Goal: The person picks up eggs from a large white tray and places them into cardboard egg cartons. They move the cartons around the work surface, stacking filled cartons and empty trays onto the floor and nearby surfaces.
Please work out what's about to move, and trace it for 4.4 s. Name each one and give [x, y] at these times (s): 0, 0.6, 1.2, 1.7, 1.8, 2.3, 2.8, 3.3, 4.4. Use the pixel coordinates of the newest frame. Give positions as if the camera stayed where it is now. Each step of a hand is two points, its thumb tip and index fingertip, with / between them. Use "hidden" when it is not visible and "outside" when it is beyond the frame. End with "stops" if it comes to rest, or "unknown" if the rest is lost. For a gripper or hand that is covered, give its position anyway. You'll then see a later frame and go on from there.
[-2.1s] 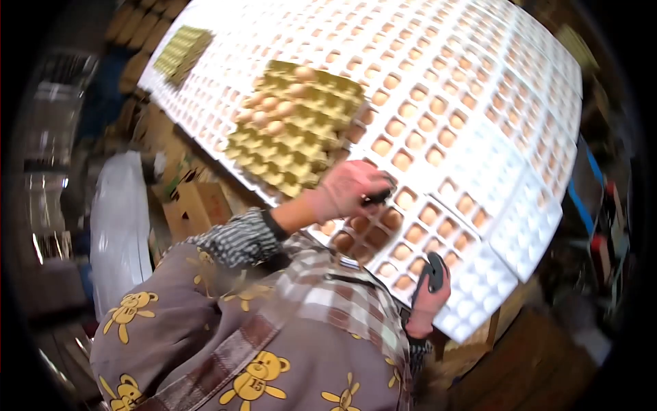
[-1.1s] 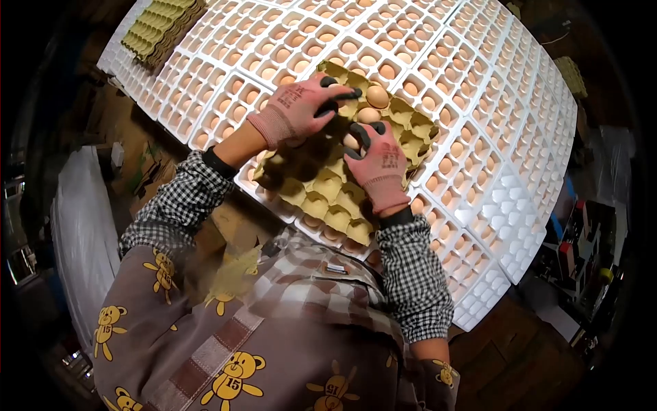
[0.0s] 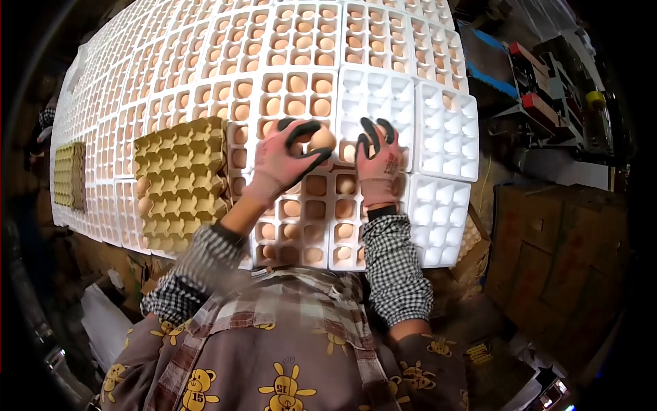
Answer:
yellow cardboard egg tray: [183, 183] [183, 183] [183, 183] [183, 183] [183, 183] [183, 183] [185, 184] [172, 62] hidden
yellow cardboard egg tray with eggs: hidden hidden hidden hidden hidden hidden hidden [183, 196] [294, 208]
handful of brown eggs: [319, 141] [351, 79] hidden hidden hidden hidden hidden hidden hidden
handful of brown eggs: [370, 142] [392, 136] hidden hidden hidden hidden hidden hidden hidden
handful of brown eggs: [143, 195] [142, 192] [142, 191] [147, 205] [137, 197] [373, 73] hidden hidden hidden
left hand: [323, 154]/[315, 127] [359, 89]/[363, 66] [152, 197]/[134, 196] [147, 212]/[138, 198] [137, 211]/[129, 199] [365, 93]/[366, 70] [235, 216]/[204, 184] [151, 154]/[127, 135] [299, 244]/[292, 223]
right hand: [354, 145]/[365, 125] [383, 137]/[393, 119] [250, 159]/[249, 133] [143, 196]/[145, 180] [134, 188]/[139, 170] [377, 117]/[392, 101] [353, 101]/[360, 84] [276, 197]/[276, 175] [352, 250]/[347, 221]

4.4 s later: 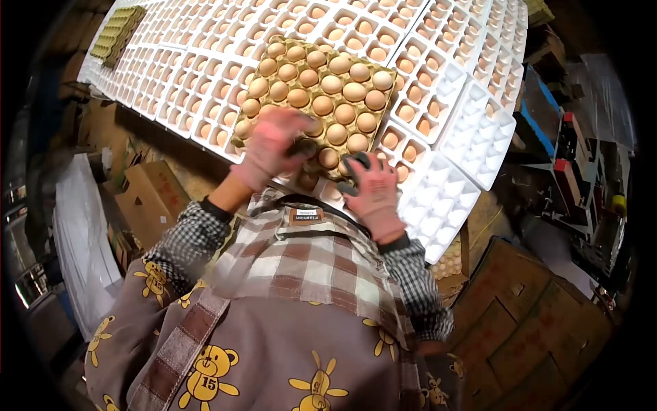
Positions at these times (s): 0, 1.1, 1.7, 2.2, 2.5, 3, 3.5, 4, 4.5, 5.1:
brown egg: hidden hidden hidden hidden hidden [332, 67] [316, 0] outside outside outside
handful of brown eggs: [349, 166] [413, 135] [466, 151] [466, 151] [466, 151] [466, 151] hidden hidden hidden hidden
handful of brown eggs: [308, 132] [338, 98] [460, 134] [451, 135] [451, 135] [451, 135] hidden hidden hidden hidden
handful of brown eggs: hidden hidden hidden hidden [381, 97] [404, 96] [402, 104] [404, 76] [451, 90] [484, 121]
handful of brown eggs: hidden hidden hidden hidden hidden [351, 69] [351, 69] [349, 68] [413, 59] [455, 88]
left hand: [302, 150]/[308, 122] [348, 123]/[358, 97] [471, 140]/[482, 130] [434, 143]/[447, 125] [347, 107]/[362, 79] [350, 62]/[352, 66] outside [320, 61]/[333, 46] [415, 67]/[417, 49] [449, 96]/[466, 84]
right hand: [348, 187]/[358, 154] [412, 143]/[431, 129] [475, 175]/[487, 166] [477, 163]/[496, 152] [378, 119]/[387, 92] [431, 93]/[401, 100] [410, 93]/[399, 92] [394, 67]/[393, 61] [446, 95]/[461, 88] [477, 125]/[491, 116]

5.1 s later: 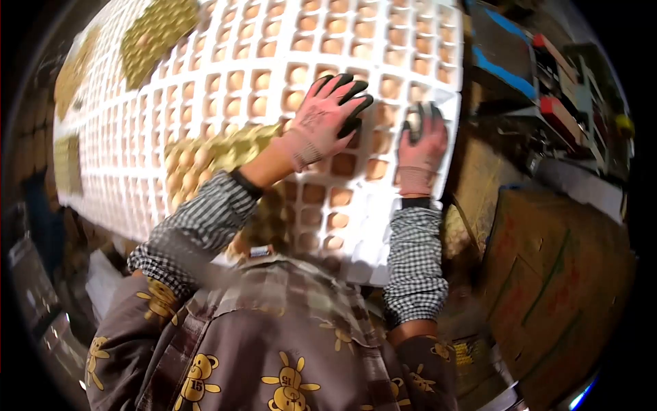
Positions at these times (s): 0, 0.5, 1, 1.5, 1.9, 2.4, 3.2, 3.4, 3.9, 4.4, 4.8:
handful of brown eggs: hidden [235, 242] [232, 230] [239, 204] [444, 138] hidden hidden hidden hidden hidden hidden
handful of brown eggs: hidden [210, 242] [200, 227] [194, 202] [309, 228] [404, 212] hidden hidden hidden hidden hidden
handful of brown eggs: hidden hidden hidden hidden hidden hidden hidden hidden [196, 238] [185, 231] [187, 196]
handful of brown eggs: hidden hidden hidden hidden hidden hidden hidden hidden [174, 220] [164, 207] [169, 205]
left hand: [347, 124]/[363, 97] [215, 256]/[212, 238] [208, 238]/[199, 218] [203, 218]/[195, 197] [305, 242]/[304, 211] [400, 233]/[412, 217] [354, 259]/[367, 239] [246, 277]/[244, 261] [164, 246]/[162, 231] [168, 219]/[166, 204] [178, 218]/[171, 197]
right hand: [407, 130]/[422, 111] [241, 262]/[230, 238] [228, 237]/[230, 216] [245, 217]/[257, 189] [435, 144]/[448, 125] [455, 183]/[468, 169] [405, 228]/[426, 216] [394, 235]/[411, 220] [199, 250]/[195, 236] [180, 229]/[182, 213] [188, 207]/[193, 199]

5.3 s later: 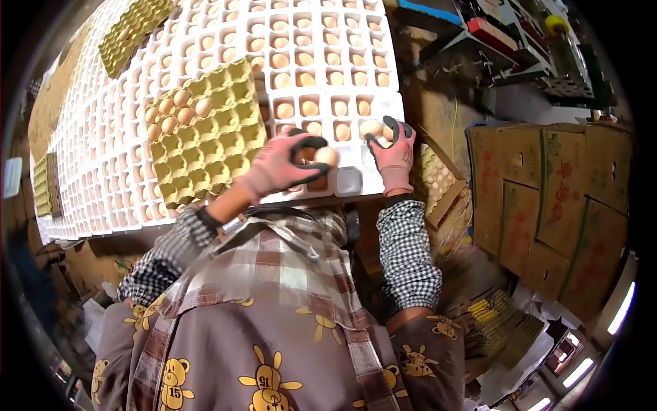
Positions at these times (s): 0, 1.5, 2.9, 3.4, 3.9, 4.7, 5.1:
yellow cardboard egg tray: [134, 33] [134, 33] [134, 33] [134, 33] [140, 22] [111, 118] [153, 73]
yellow cardboard egg tray with eggs: [207, 134] [207, 134] [207, 134] [214, 128] [226, 155] [250, 180] [231, 219]
brown egg: [125, 35] [125, 35] [125, 35] [125, 35] [123, 33] [92, 141] [109, 108]
brown egg: [203, 107] [201, 96] [402, 151] hidden hidden hidden hidden
handful of brown eggs: [160, 128] [123, 129] [348, 166] hidden hidden hidden hidden
left hand: [317, 172]/[317, 142] [141, 119]/[144, 110] [346, 184]/[349, 179] [163, 165]/[149, 159] [109, 64]/[106, 71] [96, 182]/[97, 169] [100, 161]/[99, 146]
right hand: [372, 142]/[388, 123] [192, 94]/[195, 87] [398, 157]/[407, 145] [339, 112]/[345, 95] [238, 160]/[247, 151] [277, 217]/[278, 206] [255, 285]/[253, 277]

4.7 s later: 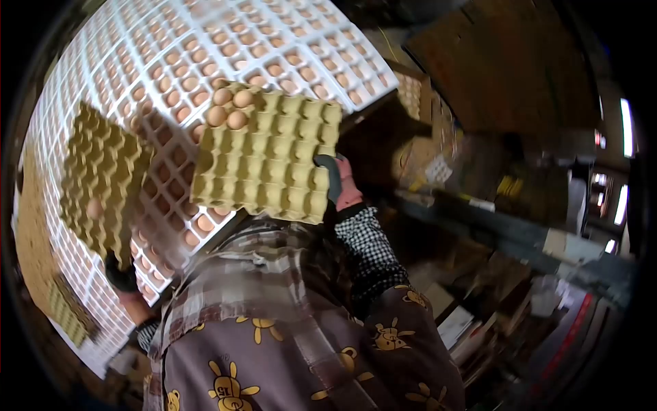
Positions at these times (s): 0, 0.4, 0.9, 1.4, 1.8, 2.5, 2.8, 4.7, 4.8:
yellow cardboard egg tray: [103, 185] [134, 126] [185, 83] [200, 122] [205, 189] [204, 124] [207, 124] [423, 308] [408, 216]
yellow cardboard egg tray with eggs: [269, 154] [271, 196] [297, 243] [334, 256] [344, 210] stops
brown egg: [94, 209] [105, 165] [135, 112] [153, 154] [186, 235] [309, 118] hidden hidden hidden
left hand: [117, 251]/[112, 240] [113, 219]/[104, 204] [122, 168]/[125, 154] [117, 184]/[123, 177] [149, 230]/[151, 206] [150, 160]/[151, 145] [153, 160]/[155, 149] [273, 359]/[279, 341] [251, 372]/[252, 354]
right hand: [318, 155]/[312, 149] [333, 237]/[327, 231] [303, 307]/[305, 293] [351, 310]/[353, 298] [383, 243]/[400, 244] [315, 119]/[322, 119] [332, 109]/[355, 111] [399, 328]/[399, 319] [389, 323]/[388, 312]

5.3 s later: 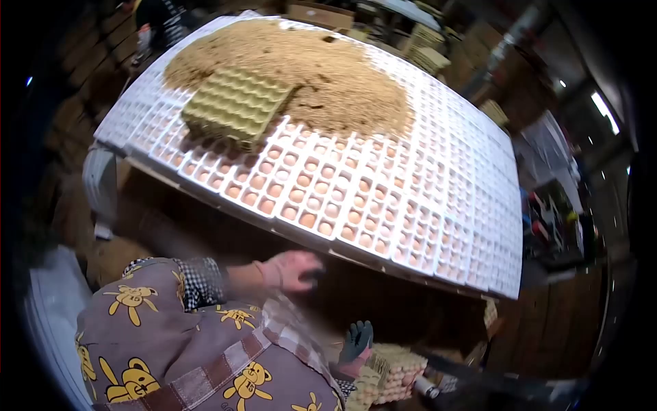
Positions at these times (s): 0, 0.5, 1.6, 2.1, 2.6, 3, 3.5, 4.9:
yellow cardboard egg tray with eggs: [339, 403] [339, 403] [339, 403] [339, 396] outside outside [344, 395] outside
stack of empty cardboard egg trays: [236, 106] [234, 109] [306, 300] [330, 316] [349, 366] [354, 382] hidden outside
left hand: [308, 280]/[317, 263] [247, 161]/[238, 136] [296, 248]/[299, 254] [322, 294]/[325, 294] [352, 337]/[355, 337] [355, 379]/[357, 374] [349, 377]/[358, 366] outside
right hand: [366, 331]/[366, 323] [309, 263]/[307, 252] [323, 386]/[329, 381] outside outside outside outside outside

